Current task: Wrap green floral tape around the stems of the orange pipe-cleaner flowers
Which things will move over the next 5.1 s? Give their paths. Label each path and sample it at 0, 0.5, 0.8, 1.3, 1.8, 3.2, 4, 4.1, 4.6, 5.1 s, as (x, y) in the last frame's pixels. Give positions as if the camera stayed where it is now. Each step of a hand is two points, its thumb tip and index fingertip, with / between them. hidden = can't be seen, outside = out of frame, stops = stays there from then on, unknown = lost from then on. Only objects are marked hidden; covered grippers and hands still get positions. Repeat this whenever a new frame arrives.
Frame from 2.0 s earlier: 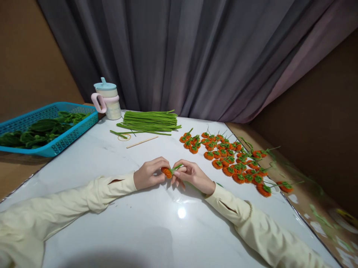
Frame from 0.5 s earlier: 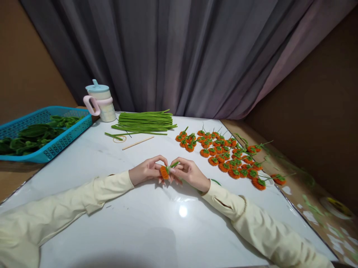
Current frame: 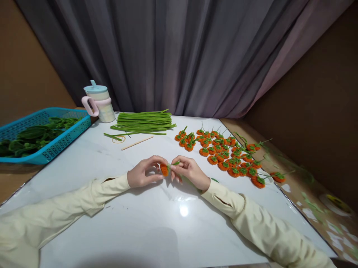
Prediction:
orange pipe-cleaner flower with green stem: (165, 169) (165, 172) (160, 164) (163, 179) (164, 179) (165, 178) stops
roll of green floral tape: (214, 180) (214, 180) (214, 180) (189, 158) (156, 156) (160, 151) stops
left hand: (162, 175)/(166, 166) (162, 173)/(166, 172) (159, 166)/(160, 162) (161, 181)/(165, 177) (164, 183)/(165, 178) (162, 178)/(169, 176) (159, 178)/(172, 178) (159, 178)/(172, 179) (160, 179)/(172, 177) (162, 177)/(172, 177)
right hand: (171, 166)/(173, 168) (170, 168)/(171, 169) (166, 152)/(168, 154) (177, 147)/(184, 153) (154, 153)/(160, 155) (172, 177)/(172, 179) stops

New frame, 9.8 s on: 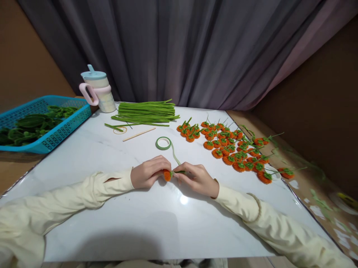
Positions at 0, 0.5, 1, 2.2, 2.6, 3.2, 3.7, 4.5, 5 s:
left hand: (164, 171)/(172, 173) (163, 173)/(173, 176) (162, 172)/(175, 173) (167, 173)/(172, 177) (167, 174)/(172, 177) (169, 177)/(171, 174) (170, 175)/(174, 173) (165, 173)/(174, 165) (168, 176)/(174, 178)
right hand: (176, 174)/(173, 174) (175, 176)/(174, 176) (175, 175)/(175, 175) (178, 178)/(173, 178) (180, 180)/(172, 180) (179, 181)/(174, 178) (181, 179)/(175, 175) (175, 173)/(175, 176) (176, 177)/(174, 176)

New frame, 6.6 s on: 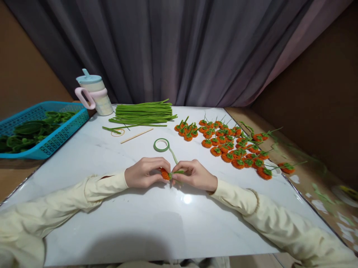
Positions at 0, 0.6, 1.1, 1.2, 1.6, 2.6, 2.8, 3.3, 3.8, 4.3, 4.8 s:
left hand: (168, 178)/(169, 177) (169, 184)/(167, 177) (170, 166)/(169, 169) (170, 164)/(169, 167) (166, 182)/(170, 184) (168, 173)/(167, 174) (167, 172)/(164, 175) (167, 169)/(168, 169) (163, 173)/(170, 172) (162, 179)/(169, 180) (165, 173)/(169, 172)
right hand: (172, 177)/(173, 178) (176, 181)/(172, 181) (177, 178)/(172, 178) (177, 176)/(173, 177) (171, 181)/(171, 183) (177, 178)/(169, 178) (176, 181)/(169, 180) (177, 177)/(171, 177) (174, 172)/(172, 171) (171, 176)/(172, 174) (171, 173)/(173, 169)

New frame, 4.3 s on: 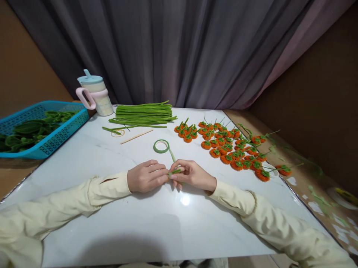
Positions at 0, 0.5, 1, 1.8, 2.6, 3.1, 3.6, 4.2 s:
left hand: (162, 179)/(169, 181) (165, 173)/(169, 173) (166, 176)/(167, 176) (168, 186)/(170, 176) (170, 177)/(169, 174) stops

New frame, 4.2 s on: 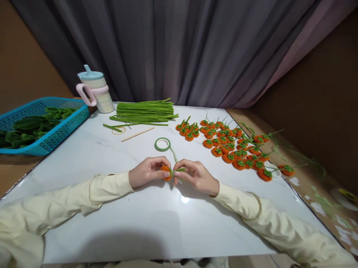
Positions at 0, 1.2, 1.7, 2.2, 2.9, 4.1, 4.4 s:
left hand: (171, 175)/(169, 173) (172, 174)/(171, 171) (171, 175)/(170, 171) (171, 174)/(169, 177) (175, 171)/(168, 180) (170, 181)/(171, 177) (170, 180)/(168, 175)
right hand: (175, 173)/(175, 174) (175, 172)/(175, 169) (175, 174)/(175, 171) (180, 180)/(173, 180) (180, 183)/(172, 182) (176, 175)/(178, 176) (174, 177)/(175, 179)

